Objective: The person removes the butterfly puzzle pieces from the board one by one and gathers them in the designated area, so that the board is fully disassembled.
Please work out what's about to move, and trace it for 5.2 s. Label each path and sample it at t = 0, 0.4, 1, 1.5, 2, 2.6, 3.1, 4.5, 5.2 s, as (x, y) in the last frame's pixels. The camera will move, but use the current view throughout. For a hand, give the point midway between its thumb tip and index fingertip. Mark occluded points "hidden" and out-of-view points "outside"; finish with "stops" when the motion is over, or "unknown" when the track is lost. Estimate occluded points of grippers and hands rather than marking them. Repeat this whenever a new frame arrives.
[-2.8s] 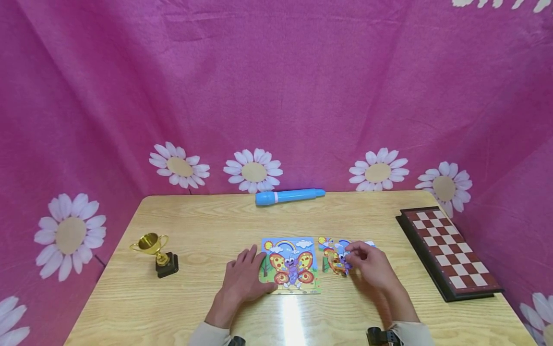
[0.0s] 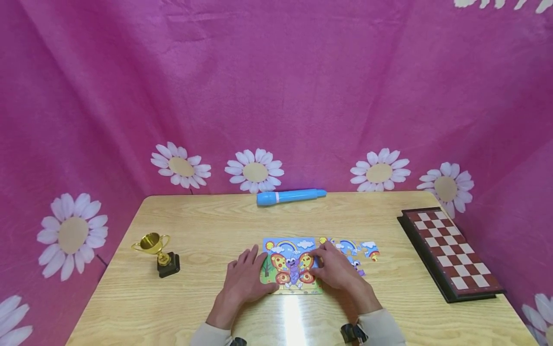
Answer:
yellow upper wing puzzle piece: (307, 261) (307, 260) (309, 259) (311, 259) (327, 254) (354, 257) (373, 261) (377, 267) (377, 267)
right hand: (311, 259) (312, 259) (312, 258) (315, 254) (330, 248) (356, 250) (373, 253) (329, 259) (292, 269)

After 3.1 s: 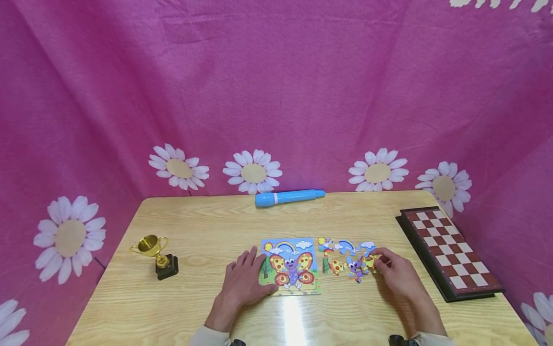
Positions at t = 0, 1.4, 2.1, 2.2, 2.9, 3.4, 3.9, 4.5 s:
green corner puzzle piece with red wing edge: (270, 282) (270, 282) (270, 282) (270, 282) (272, 283) (272, 281) (273, 280) (301, 278)
right hand: (372, 253) (328, 259) (291, 270) (289, 272) (284, 277) (283, 275) (281, 272) (308, 272)

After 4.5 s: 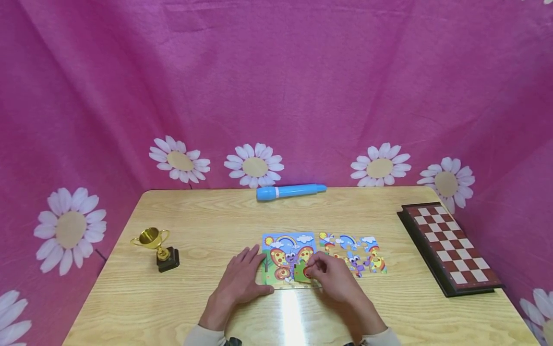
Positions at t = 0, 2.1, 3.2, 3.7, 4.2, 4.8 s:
green corner puzzle piece with red wing edge: (302, 273) (329, 284) hidden hidden hidden hidden
purple butterfly tail puzzle piece: (289, 276) (289, 276) (292, 275) (290, 272) (290, 272) (303, 266)
right hand: (309, 266) (322, 266) (300, 270) (301, 271) (303, 269) (313, 261)

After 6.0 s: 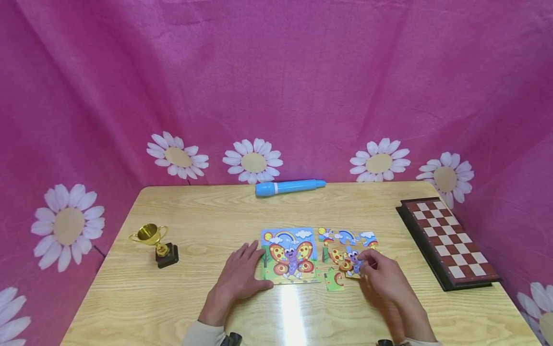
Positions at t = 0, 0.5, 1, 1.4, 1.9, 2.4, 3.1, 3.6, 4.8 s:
purple butterfly tail puzzle piece: (353, 267) (359, 278) stops
red lower wing corner puzzle piece: (308, 269) (308, 269) (308, 269) (308, 269) (308, 269) (307, 269) (308, 269) (309, 267) (343, 266)
right hand: (359, 258) (365, 267) (357, 264) (335, 261) (317, 262) (311, 263) (312, 265) (314, 264) (348, 257)

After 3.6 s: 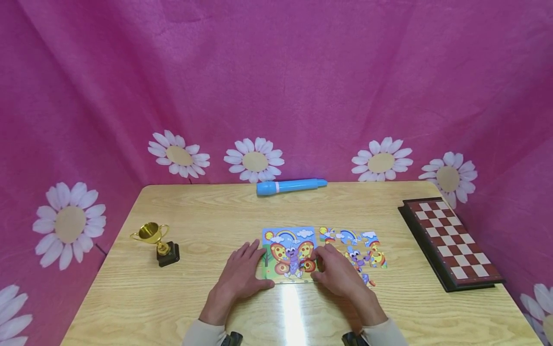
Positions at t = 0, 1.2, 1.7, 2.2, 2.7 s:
red lower wing corner puzzle piece: (310, 266) (344, 266) (368, 269) (383, 277) (384, 280)
right hand: (315, 264) (349, 257) (371, 258) (385, 266) (387, 269)

